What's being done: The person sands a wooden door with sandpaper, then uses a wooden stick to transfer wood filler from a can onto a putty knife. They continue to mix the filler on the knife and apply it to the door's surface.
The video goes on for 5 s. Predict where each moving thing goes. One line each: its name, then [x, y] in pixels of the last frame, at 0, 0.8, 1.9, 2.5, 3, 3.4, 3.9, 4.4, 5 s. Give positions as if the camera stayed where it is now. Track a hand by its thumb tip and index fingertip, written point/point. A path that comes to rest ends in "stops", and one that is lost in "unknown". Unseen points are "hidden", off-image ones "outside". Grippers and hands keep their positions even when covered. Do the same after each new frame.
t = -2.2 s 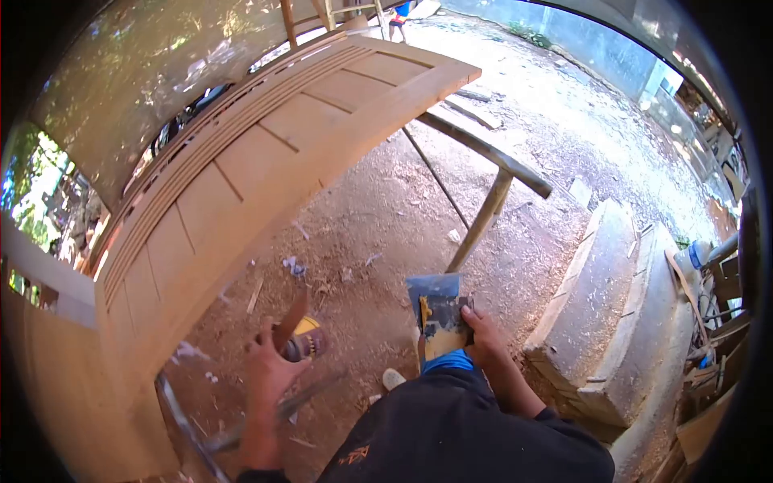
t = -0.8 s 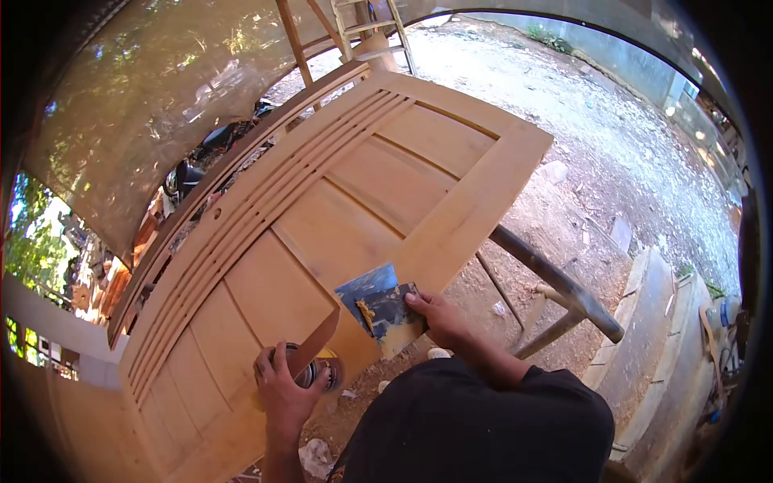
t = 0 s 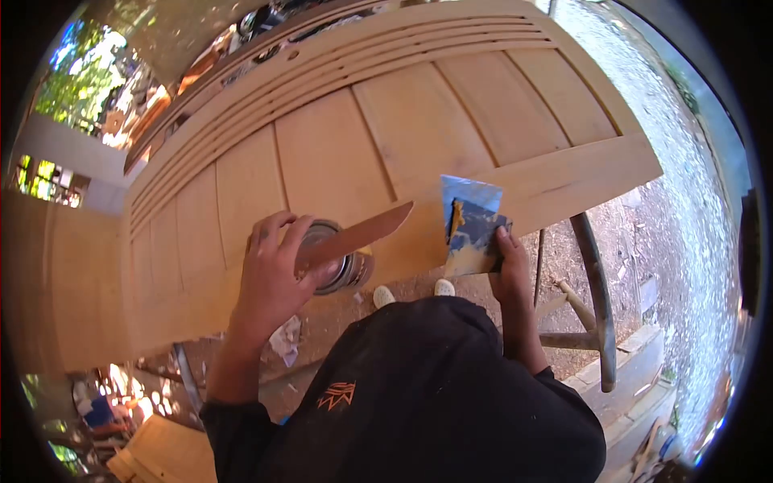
round can lid: [320, 256] [324, 257] [324, 257] [324, 257] [324, 257] [324, 257] [324, 257] [326, 254] [264, 276]
flat wooden stick: [350, 239] [268, 257] hidden hidden [217, 320] stops
metal scraper with tan filler patch: [475, 239] [459, 242] [409, 236] [346, 213] [339, 216] [362, 228] [358, 251] [359, 250] [394, 210]
dark blue metal scraper: [470, 194] [447, 197] [237, 228] [254, 259] [271, 257] [246, 256] [258, 252] [257, 239] [188, 265]
left hand: [330, 267]/[309, 219] [275, 263]/[274, 249] [256, 256]/[258, 239] [274, 270]/[272, 265] [280, 275]/[289, 273] [259, 273]/[255, 254] [277, 272]/[266, 246] [280, 259]/[270, 230] [192, 282]/[190, 278]
right hand: [503, 229]/[488, 221] [486, 224]/[469, 222] [437, 228]/[420, 217] [370, 206]/[357, 195] [362, 210]/[352, 196] [385, 225]/[374, 209] [382, 250]/[372, 230] [382, 248]/[374, 229] [416, 215]/[406, 198]

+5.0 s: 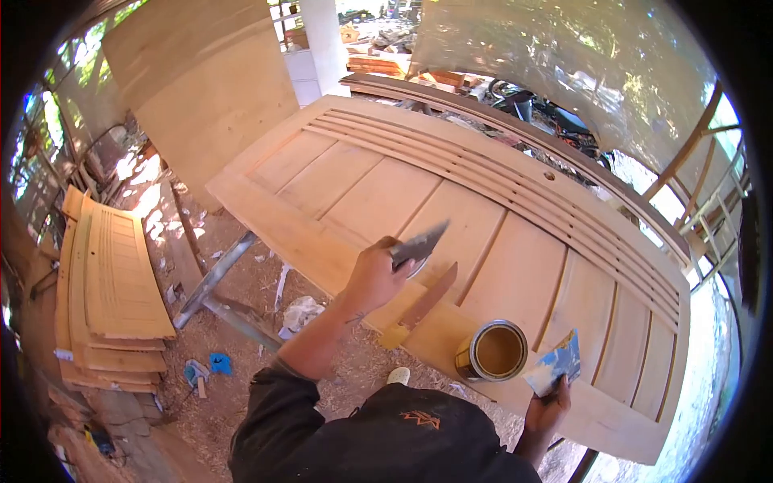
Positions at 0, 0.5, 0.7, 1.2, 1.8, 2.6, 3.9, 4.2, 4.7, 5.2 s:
round can lid: [425, 305] [377, 277] stops
metal scraper with tan filler patch: [556, 365] [562, 335] [562, 332] [541, 324] [540, 367] [519, 391] [538, 382] [557, 368] [538, 380] [537, 391]
dark blue metal scraper: [419, 246] [406, 292] [405, 282] [419, 270] [500, 352] [497, 335] hidden [533, 349] [487, 324] [510, 348]
left hand: [408, 261]/[405, 254] [386, 303]/[381, 298] [391, 293]/[389, 288] [405, 279]/[415, 259] [484, 377]/[514, 363] [494, 328]/[503, 317] [499, 318]/[522, 312] [512, 374]/[537, 377] [500, 309]/[498, 301] [522, 336]/[519, 322]
right hand: [565, 379]/[566, 364] [574, 350]/[571, 336] [575, 347]/[570, 332] [559, 335]/[555, 319] [556, 373]/[553, 359] [538, 392]/[530, 381] [557, 388]/[552, 377] [567, 381]/[566, 367] [552, 385]/[551, 371] [556, 392]/[546, 373]

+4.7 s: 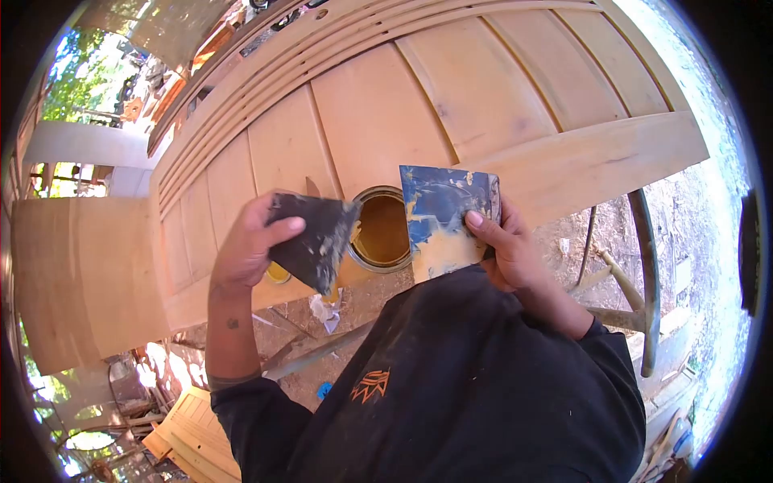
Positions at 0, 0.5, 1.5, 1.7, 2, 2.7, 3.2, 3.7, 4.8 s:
metal scraper with tan filler patch: [448, 220] [447, 246] [437, 228] [439, 234] [439, 239] [449, 221] [438, 230] [437, 232] [443, 225]
dark blue metal scraper: [314, 239] [352, 241] [358, 248] [360, 249] [358, 261] [369, 264] [338, 254] [324, 261] [344, 240]
left hand: [301, 218]/[305, 204] [344, 220]/[335, 203] [340, 281]/[377, 240] [340, 286]/[380, 248] [343, 289]/[382, 257] [334, 294]/[369, 264] [340, 286]/[363, 262] [316, 277]/[327, 240] [339, 248]/[353, 224]
right hand: [471, 211]/[459, 190] [473, 225]/[443, 208] [453, 227]/[444, 199] [454, 233]/[444, 208] [454, 235]/[446, 213] [469, 226]/[462, 201] [455, 225]/[443, 213] [456, 224]/[445, 211] [459, 222]/[445, 207]

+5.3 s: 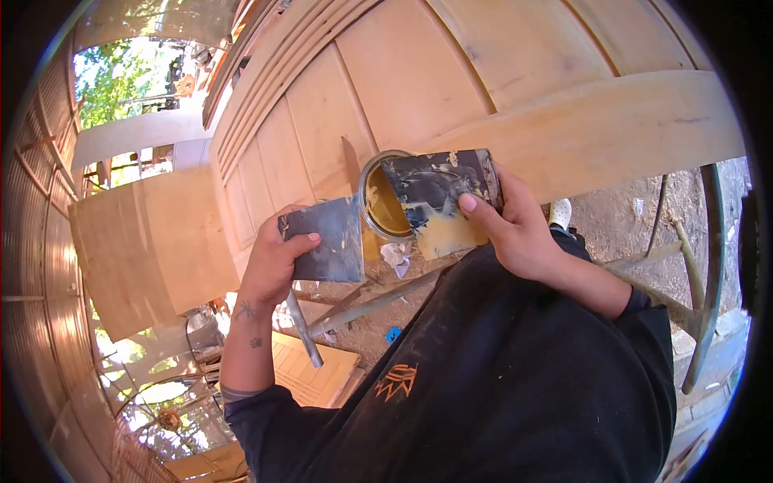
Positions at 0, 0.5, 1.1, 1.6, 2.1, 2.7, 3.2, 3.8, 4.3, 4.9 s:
metal scraper with tan filler patch: [442, 199] [440, 198] [440, 196] [438, 199] [438, 200] [414, 207] [393, 215] [461, 169] [443, 203] [538, 107]
dark blue metal scraper: [326, 239] [331, 251] [339, 250] [327, 233] [329, 234] [298, 272] [237, 200] [440, 96] [411, 135] [438, 193]
left hand: [316, 236]/[319, 216] [324, 244]/[324, 227] [323, 247]/[329, 223] [348, 261]/[356, 232] [334, 258]/[350, 238] [313, 264]/[301, 233] [222, 219]/[216, 192] [336, 192]/[334, 181] [357, 172]/[378, 150] [359, 196]/[358, 163]
right hand: [462, 194]/[447, 174] [461, 195]/[448, 175] [461, 193]/[447, 173] [461, 191]/[449, 172] [460, 196]/[448, 175] [438, 193]/[429, 174] [432, 209]/[405, 192] [499, 168]/[476, 153] [474, 197]/[448, 183] [574, 148]/[537, 113]

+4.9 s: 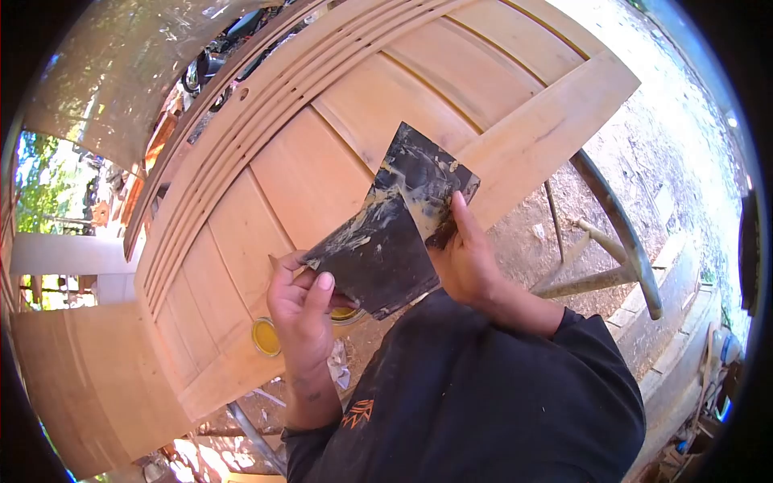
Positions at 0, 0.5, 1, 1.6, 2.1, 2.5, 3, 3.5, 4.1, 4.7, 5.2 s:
flat wooden stick: [274, 262] [274, 262] [290, 299] [288, 314] [195, 349] [249, 295] [290, 271] [277, 313] [308, 349] [300, 308] [298, 324]
metal scraper with tan filler patch: [425, 179] [398, 194] [444, 206] [414, 216] [416, 219] [412, 229] stops
dark blue metal scraper: [374, 257] [408, 264] [454, 267] [437, 274] [443, 267] [442, 281] [438, 283] [441, 276] stops
left hand: [319, 273]/[311, 251] [356, 275]/[346, 250] [304, 305]/[280, 297] [280, 301]/[280, 295] [202, 356]/[180, 334] [288, 294]/[277, 278] [311, 273]/[297, 257] [268, 317]/[260, 300] [312, 365]/[308, 342] [276, 328]/[296, 300] [280, 343]/[284, 340]
right hand: [456, 194]/[426, 183] [425, 238]/[425, 196] [461, 246]/[461, 216] [444, 255]/[433, 223] [446, 250]/[441, 221] [444, 259]/[438, 225] [442, 261]/[433, 228] [442, 253]/[436, 221] stops

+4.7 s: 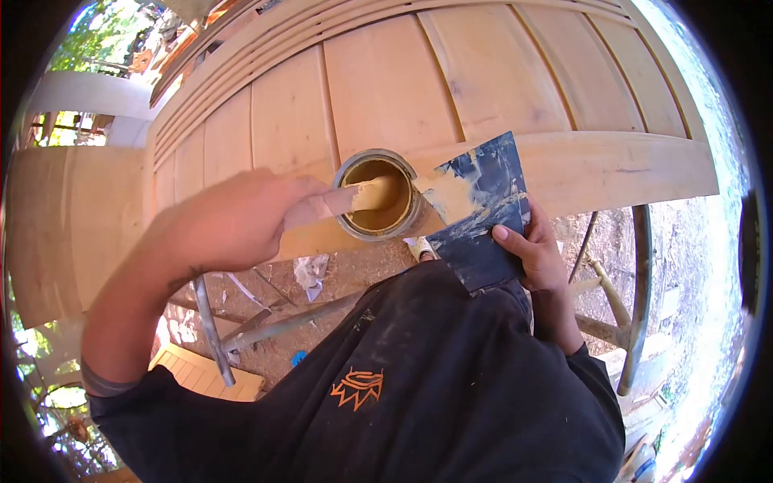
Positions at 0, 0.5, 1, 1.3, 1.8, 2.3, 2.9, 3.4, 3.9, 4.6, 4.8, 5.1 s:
flat wooden stick: [324, 206] [309, 224] [316, 240] [312, 237] [315, 235] [317, 238] [324, 233] [324, 224] [395, 163] [380, 214] [378, 221] [367, 233]
metal scraper with tan filler patch: [472, 180] [477, 180] [472, 176] [471, 176] [475, 180] [475, 179] [471, 178] [466, 183] [462, 181] [460, 231] [460, 238] [459, 250]
dark blue metal scraper: [481, 249] [483, 247] [482, 248] [481, 251] [491, 252] [490, 252] [489, 250] [495, 252] [518, 243] [520, 270] [519, 273] [519, 277]
left hand: [285, 219]/[322, 196] [280, 238]/[284, 235] [287, 275]/[290, 245] [292, 267]/[291, 243] [289, 263]/[300, 245] [293, 255]/[282, 233] [308, 261]/[305, 237] [299, 248]/[322, 238] [369, 199]/[377, 162] [350, 235]/[374, 214] [339, 239]/[368, 223] [334, 247]/[362, 235]
right hand: [495, 228]/[494, 191] [499, 224]/[498, 190] [496, 223]/[495, 180] [499, 233]/[491, 181] [509, 242]/[501, 180] [507, 239]/[500, 179] [503, 240]/[493, 177] [511, 241]/[494, 172] [526, 231]/[484, 151] [520, 261]/[468, 177] [517, 266]/[467, 184] [514, 275]/[462, 192]

